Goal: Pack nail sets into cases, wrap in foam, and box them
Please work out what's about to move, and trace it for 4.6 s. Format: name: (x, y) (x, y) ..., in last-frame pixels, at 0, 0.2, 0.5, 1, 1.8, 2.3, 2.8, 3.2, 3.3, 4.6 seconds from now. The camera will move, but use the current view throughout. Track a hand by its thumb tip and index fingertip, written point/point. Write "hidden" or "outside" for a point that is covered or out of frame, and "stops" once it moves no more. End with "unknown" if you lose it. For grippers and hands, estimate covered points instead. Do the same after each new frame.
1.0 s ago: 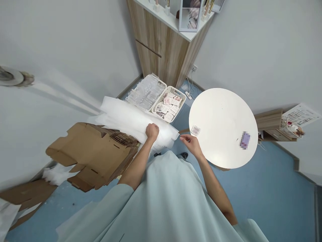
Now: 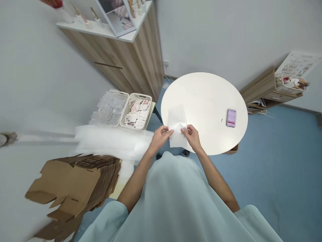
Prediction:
white foam sheet: (178, 126) (194, 124) (205, 121) (211, 126) (194, 119) (191, 122) (192, 123) (194, 125) (196, 124) (192, 123)
small clear nail set case: (172, 127) (172, 127) (172, 127) (172, 127) (173, 126) (173, 126) (173, 127) (186, 130) (189, 132) hidden
left hand: (173, 131)/(170, 131) (191, 126)/(185, 127) (199, 126)/(195, 127) (202, 126)/(200, 127) (182, 120)/(180, 121) (175, 127)/(175, 120) (171, 131)/(174, 124) (184, 134)/(188, 127) (187, 135)/(191, 129) (184, 130)/(184, 131)
right hand: (182, 128)/(183, 130) (197, 128)/(199, 130) (208, 129)/(209, 132) (214, 126)/(208, 129) (204, 122)/(203, 124) (202, 126)/(202, 127) (205, 127)/(206, 127) (205, 130)/(207, 129) (205, 130)/(207, 130) (183, 134)/(184, 137)

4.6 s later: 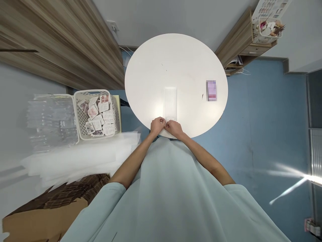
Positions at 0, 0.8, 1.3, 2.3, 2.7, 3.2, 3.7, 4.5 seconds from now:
white foam sheet: (171, 110) (171, 110) (171, 110) (169, 109) (170, 110) (170, 109) (169, 104) (170, 101)
left hand: (165, 121)/(166, 121) (168, 123)/(165, 124) (165, 122)/(164, 122) (168, 129)/(171, 120) (167, 128)/(171, 121) (170, 127)/(170, 120) (167, 115)/(165, 117) (167, 114)/(172, 106)
right hand: (165, 126)/(167, 128) (176, 123)/(177, 123) (173, 122)/(175, 123) (174, 122)/(177, 122) (178, 124)/(175, 122) (177, 126)/(171, 121) (174, 116)/(173, 115) (170, 115)/(169, 105)

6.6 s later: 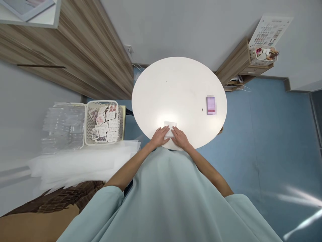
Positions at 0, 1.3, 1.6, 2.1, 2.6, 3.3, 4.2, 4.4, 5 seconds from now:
white foam sheet: (170, 129) (170, 126) (167, 129) (153, 131) stops
left hand: (169, 138)/(171, 128) (168, 127)/(163, 126) (166, 132)/(162, 129) (151, 134)/(148, 130) (151, 134)/(149, 129) (83, 211)/(79, 204) (73, 224)/(78, 216) outside/(63, 230) outside
right hand: (172, 137)/(170, 130) (176, 127)/(173, 123) (170, 134)/(170, 130) (155, 138)/(156, 133) (156, 140)/(156, 134) (117, 197)/(115, 186) (89, 223)/(82, 217) (95, 218)/(88, 212) (83, 211)/(86, 198)

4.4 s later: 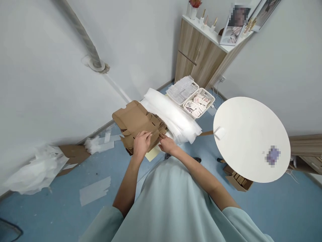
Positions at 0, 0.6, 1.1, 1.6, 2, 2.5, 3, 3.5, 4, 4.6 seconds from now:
brown cardboard mailer box: (136, 122) (200, 101) (265, 139) (250, 145) (249, 144) (246, 144) stops
left hand: (150, 134)/(153, 132) (191, 126)/(206, 118) (245, 149)/(257, 152) (236, 155)/(243, 158) (228, 151)/(233, 148) (230, 147)/(231, 148) (232, 144)/(234, 140) (231, 140)/(231, 136) (237, 144)/(235, 142) (234, 143)/(234, 144)
right hand: (160, 145)/(157, 137) (215, 129)/(211, 126) (274, 154)/(269, 152) (256, 161)/(253, 160) (258, 152)/(262, 148) (245, 149)/(253, 143) (241, 155)/(250, 145) (241, 154)/(249, 145) (240, 155)/(249, 146) (257, 158)/(257, 157)

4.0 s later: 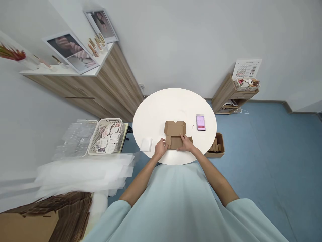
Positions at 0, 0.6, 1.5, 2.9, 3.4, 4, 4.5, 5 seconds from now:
white foam sheet: (146, 145) (146, 145) (146, 145) (149, 144) (175, 143) stops
left hand: (168, 144)/(166, 142) (166, 144)/(167, 144) (167, 145)/(169, 144) (149, 147)/(145, 145) (172, 142)/(173, 137) (174, 141)/(174, 140) (173, 142)/(174, 142) (169, 129)/(162, 123)
right hand: (176, 151)/(180, 134) (188, 142)/(190, 138) (185, 142)/(185, 144) (186, 144)/(187, 146) (180, 141)/(180, 134) (181, 144)/(180, 141) (181, 143)/(179, 144) (185, 127)/(188, 123)

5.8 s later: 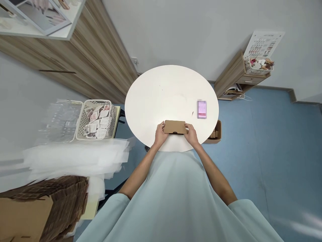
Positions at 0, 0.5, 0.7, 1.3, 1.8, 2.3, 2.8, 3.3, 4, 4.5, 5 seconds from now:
brown cardboard mailer box: (175, 127) (175, 129) (175, 130) (175, 133) (175, 132) (174, 130) (176, 136) (176, 136) (175, 135) (172, 138) (170, 144)
left hand: (169, 131)/(165, 120) (166, 138)/(165, 129) (165, 139)/(167, 132) (165, 141)/(166, 136) (164, 140)/(165, 135) (166, 138)/(166, 132) (164, 136)/(166, 136) (166, 136)/(166, 133) (167, 134)/(166, 132) (161, 143)/(162, 140) (161, 149)/(160, 146)
right hand: (184, 131)/(183, 123) (184, 138)/(186, 129) (184, 140)/(182, 134) (184, 142)/(180, 137) (185, 140)/(182, 136) (184, 137)/(183, 133) (186, 134)/(185, 136) (186, 134)/(185, 131) (186, 134)/(186, 132) (179, 145)/(180, 144) (178, 152)/(180, 149)

